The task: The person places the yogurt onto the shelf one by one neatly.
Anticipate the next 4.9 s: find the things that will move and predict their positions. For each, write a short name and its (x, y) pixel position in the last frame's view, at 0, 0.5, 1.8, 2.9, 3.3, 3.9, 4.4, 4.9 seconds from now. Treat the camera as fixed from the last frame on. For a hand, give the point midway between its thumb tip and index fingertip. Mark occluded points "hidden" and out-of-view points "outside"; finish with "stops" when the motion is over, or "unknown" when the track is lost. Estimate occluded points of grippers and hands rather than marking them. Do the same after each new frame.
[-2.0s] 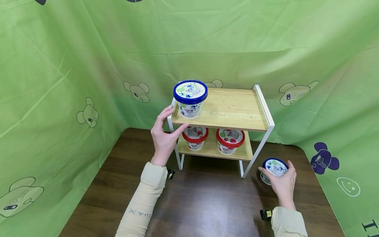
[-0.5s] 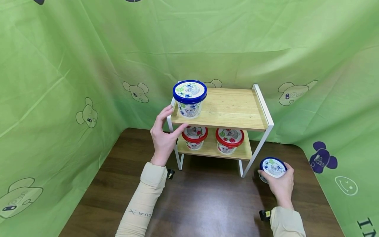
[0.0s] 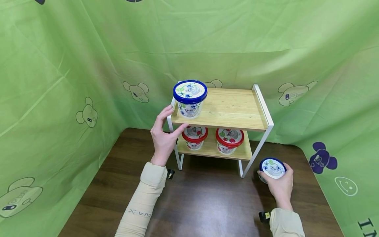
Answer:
yogurt cup with blue lid: (272, 170) (272, 170) (279, 159) (293, 152) (294, 152) (294, 153) (290, 153) (278, 155)

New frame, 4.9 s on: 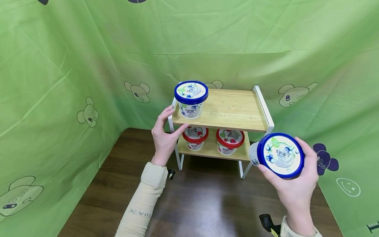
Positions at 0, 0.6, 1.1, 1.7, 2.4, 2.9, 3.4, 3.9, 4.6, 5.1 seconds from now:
yogurt cup with blue lid: (278, 155) (272, 155) (270, 152) (268, 144) (262, 131) (260, 118) (256, 109) (253, 102) (246, 100) (243, 101)
right hand: (284, 154) (278, 154) (277, 152) (275, 145) (268, 129) (268, 119) (262, 107) (258, 99) (252, 93) (249, 93)

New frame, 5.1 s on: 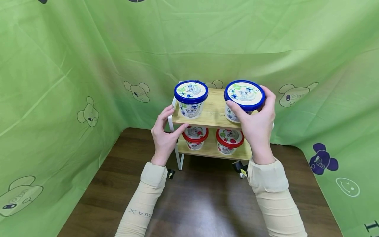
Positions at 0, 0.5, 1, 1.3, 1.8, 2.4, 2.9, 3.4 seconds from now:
right hand: (249, 93) (248, 92) (248, 92) (249, 92) (260, 92) (266, 101) (269, 112) (270, 125)

